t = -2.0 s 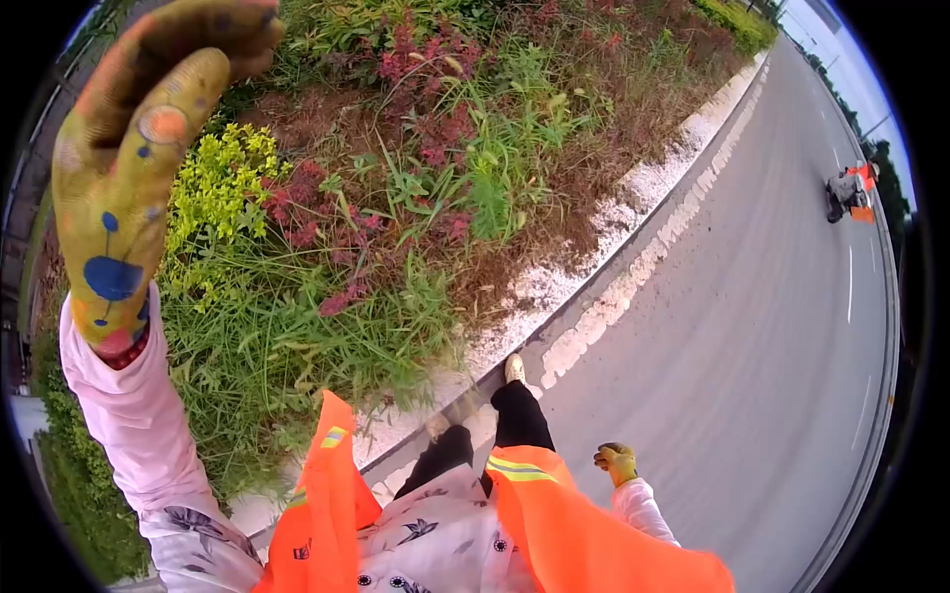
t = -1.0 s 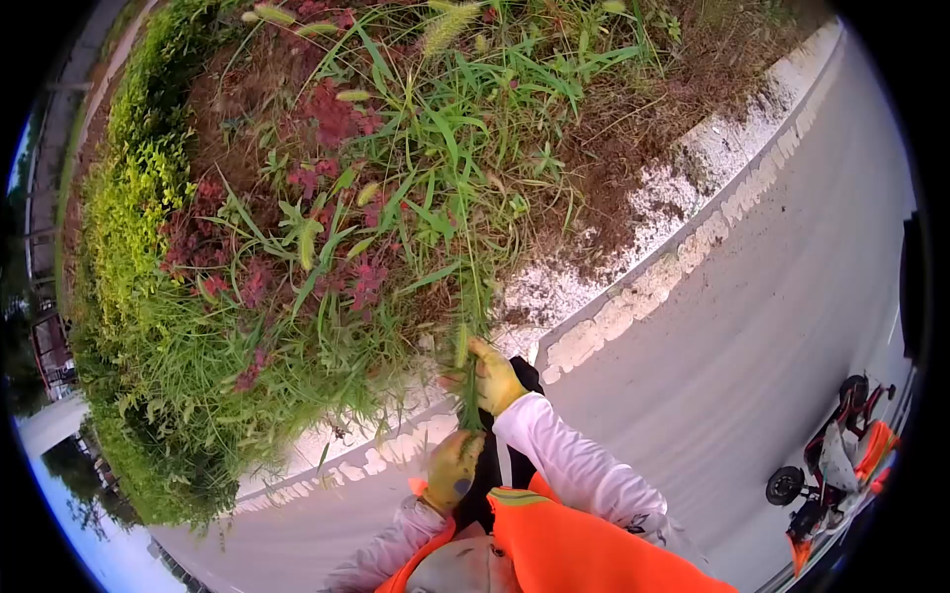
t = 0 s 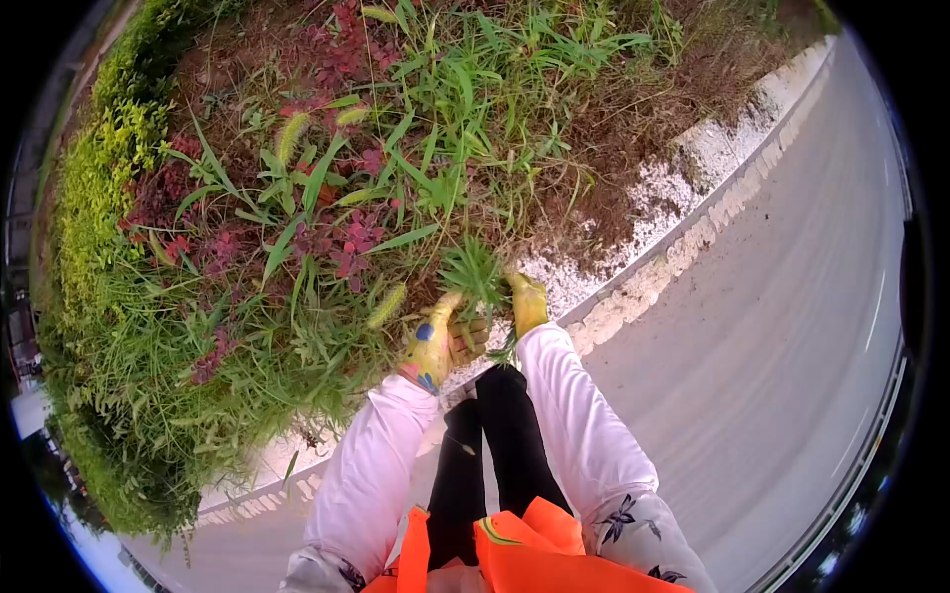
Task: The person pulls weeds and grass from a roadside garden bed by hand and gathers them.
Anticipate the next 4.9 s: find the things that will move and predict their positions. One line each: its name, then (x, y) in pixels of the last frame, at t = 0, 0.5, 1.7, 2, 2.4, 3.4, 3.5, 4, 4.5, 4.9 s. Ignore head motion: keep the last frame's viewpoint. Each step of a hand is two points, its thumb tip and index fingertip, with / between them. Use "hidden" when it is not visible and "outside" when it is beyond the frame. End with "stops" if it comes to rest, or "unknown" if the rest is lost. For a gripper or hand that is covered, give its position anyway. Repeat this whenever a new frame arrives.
bunch of green weeds and grass: (473, 289) (472, 322) (433, 415) (427, 402) (408, 414) (391, 408) (393, 410) (393, 411) (381, 394) (368, 439)
left hand: (455, 296)/(474, 305) (487, 337)/(493, 338) (390, 343)/(395, 351) (376, 348)/(384, 348) (369, 376)/(377, 388) (367, 388)/(381, 388) (369, 389)/(384, 389) (369, 389)/(385, 389) (389, 386)/(388, 385) (339, 420)/(349, 425)
right hand: (507, 268)/(501, 273) (481, 263)/(472, 274) (495, 338)/(493, 344) (483, 313)/(477, 319) (464, 248)/(463, 244) (457, 228)/(455, 229) (420, 244)/(420, 239) (395, 223)/(403, 224) (401, 420)/(403, 412) (396, 265)/(402, 240)

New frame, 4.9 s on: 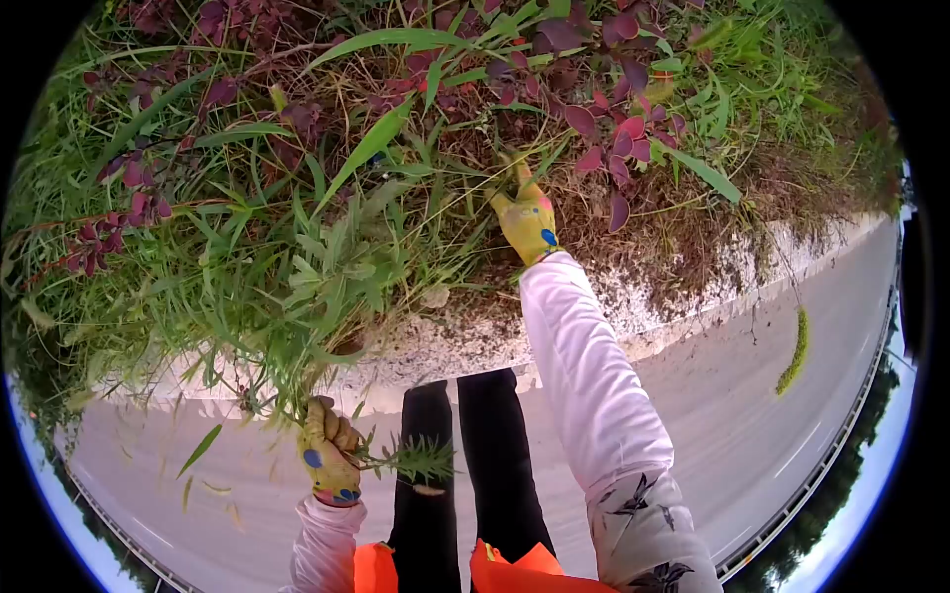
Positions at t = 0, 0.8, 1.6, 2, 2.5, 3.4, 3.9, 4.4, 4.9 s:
bunch of green weeds and grass: (356, 445) (346, 446) (336, 443) (333, 443) (336, 445) (337, 445) (341, 371) (266, 407) (269, 408)
left hand: (313, 400)/(327, 412) (311, 412)/(321, 427) (304, 411)/(317, 421) (302, 411)/(315, 417) (304, 408)/(316, 417) (306, 409)/(319, 417) (341, 405)/(343, 393) (225, 397)/(240, 405) (255, 401)/(269, 424)
right hand: (492, 195)/(512, 166) (427, 188)/(431, 144) (443, 146)/(444, 151) (412, 131)/(419, 134) (458, 176)/(463, 180) (437, 163)/(448, 164) (336, 395)/(340, 394) (404, 240)/(410, 190) (345, 222)/(353, 204)

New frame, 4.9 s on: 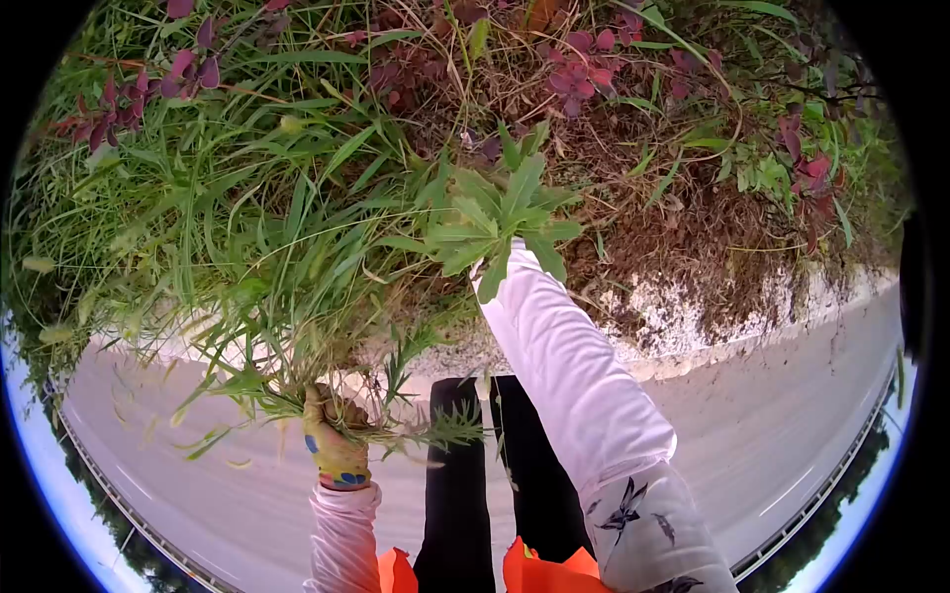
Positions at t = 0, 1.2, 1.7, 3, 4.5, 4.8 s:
bunch of green weeds and grass: (324, 393) (262, 413) (261, 423) (168, 379) (154, 379) (159, 387)
left hand: (306, 384)/(322, 411) (262, 401)/(281, 411) (267, 416)/(291, 427) (133, 373)/(145, 366) (132, 367)/(141, 361) (138, 380)/(147, 380)
right hand: (442, 197)/(451, 179) (401, 299)/(389, 234) (412, 277)/(418, 264) (321, 193)/(334, 176) (348, 187)/(355, 192) (374, 294)/(395, 274)

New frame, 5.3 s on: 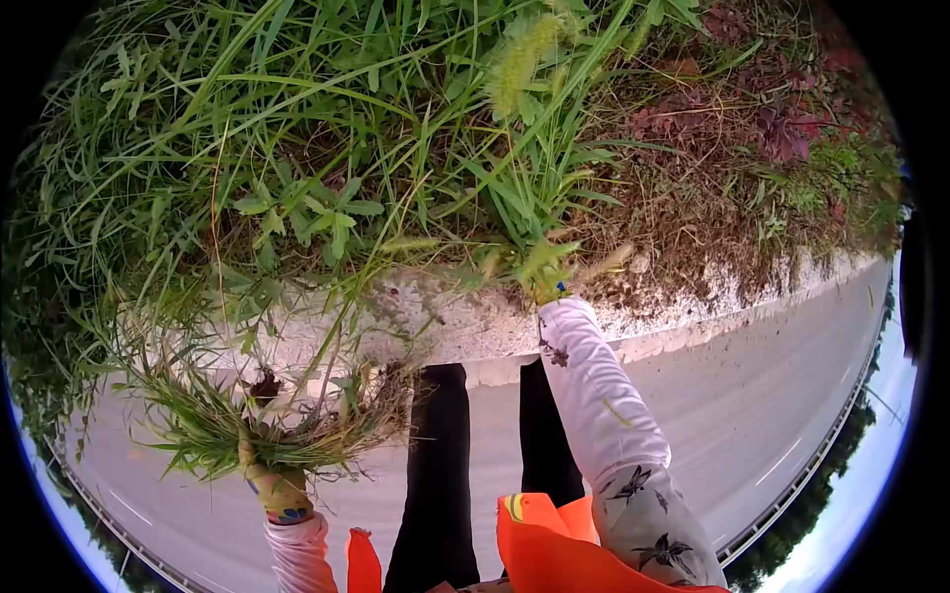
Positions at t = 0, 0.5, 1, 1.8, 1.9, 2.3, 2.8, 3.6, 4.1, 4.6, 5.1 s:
bunch of green weeds and grass: (272, 430) (282, 433) (270, 433) (190, 404) (194, 403) (198, 403) (193, 394) (158, 365) (187, 363) stops
left hand: (236, 426)/(254, 434) (249, 426)/(265, 425) (246, 425)/(258, 424) (173, 394)/(186, 391) (177, 392)/(189, 389) (181, 388)/(194, 385) (185, 393)/(198, 382) (161, 380)/(174, 374) (166, 370)/(176, 361) stops
right hand: (512, 258)/(515, 250) (518, 248)/(508, 247) (442, 239)/(437, 242) (397, 285)/(396, 276) (369, 280)/(377, 271) (377, 253)/(384, 248) (468, 251)/(482, 254) (179, 426)/(182, 380) (401, 161)/(400, 172) (420, 166)/(444, 160) (404, 176)/(407, 182)

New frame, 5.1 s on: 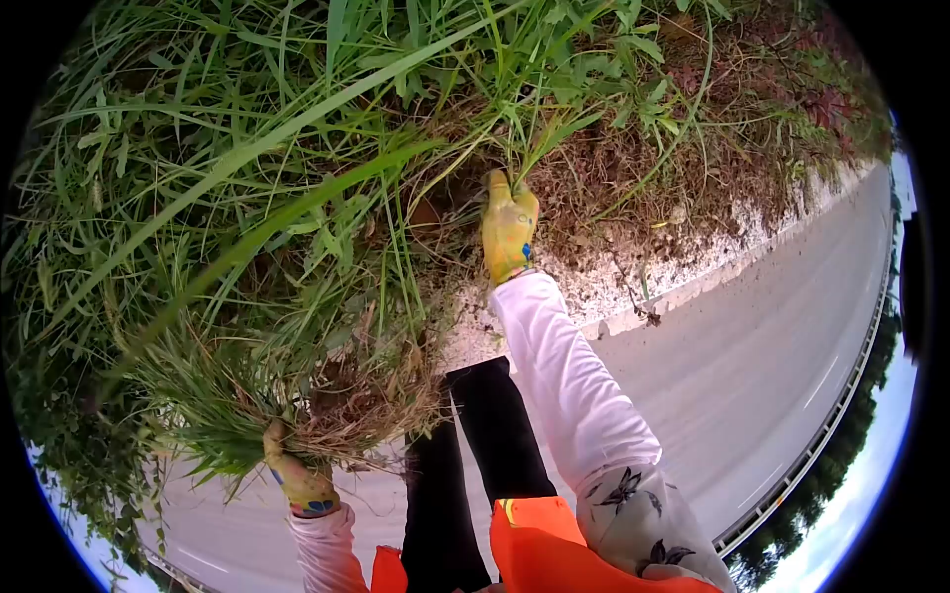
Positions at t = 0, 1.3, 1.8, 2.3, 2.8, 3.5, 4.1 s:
bunch of green weeds and grass: (294, 412) (293, 411) (289, 409) (286, 411) (288, 412) (294, 443) (289, 443)
left hand: (273, 422)/(281, 406) (276, 428)/(284, 416) (273, 429)/(282, 419) (276, 428)/(287, 415) (279, 427)/(285, 418) (285, 459)/(293, 450) (281, 456)/(288, 448)
right hand: (493, 175)/(489, 181) (440, 150)/(429, 163) (443, 89)/(460, 91) (391, 139)/(426, 120) (413, 171)/(430, 171) (412, 167)/(417, 155) (445, 171)/(433, 164)

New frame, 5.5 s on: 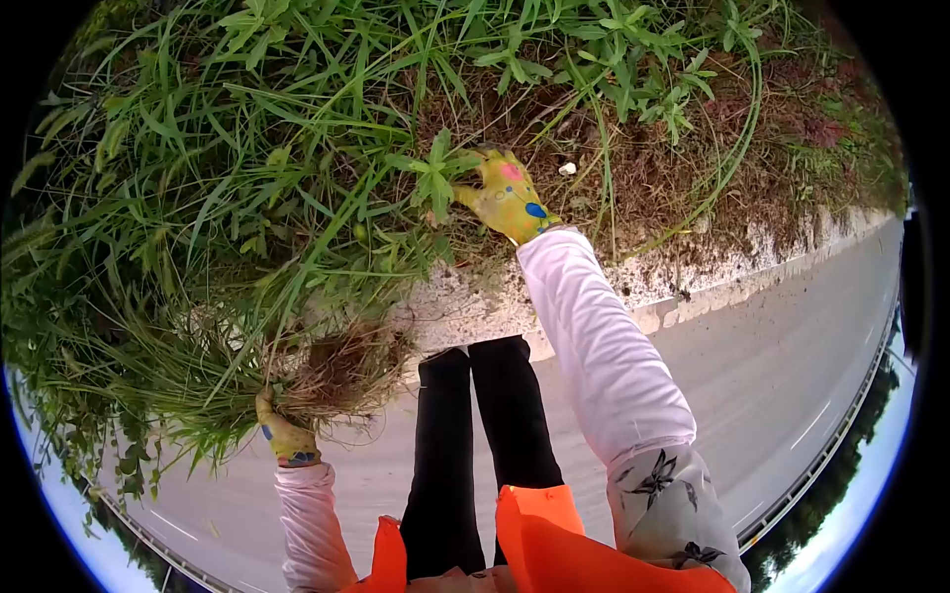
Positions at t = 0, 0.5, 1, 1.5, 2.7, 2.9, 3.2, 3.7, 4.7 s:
bunch of green weeds and grass: (267, 378) (273, 387) (278, 390) (288, 397) (286, 387) stops
left hand: (265, 386)/(273, 376) (275, 396)/(285, 391) (278, 400)/(286, 395) (288, 407)/(298, 401) (266, 402)/(279, 392) (265, 403)/(280, 390) (270, 400)/(284, 388) (272, 404)/(285, 392) (278, 399)/(287, 385)
right hand: (461, 189)/(465, 151) (437, 191)/(436, 156) (511, 197)/(510, 201) (462, 245)/(452, 249) (469, 199)/(468, 184) (459, 182)/(459, 172) (466, 187)/(470, 180) (474, 207)/(472, 192) (450, 173)/(455, 166)

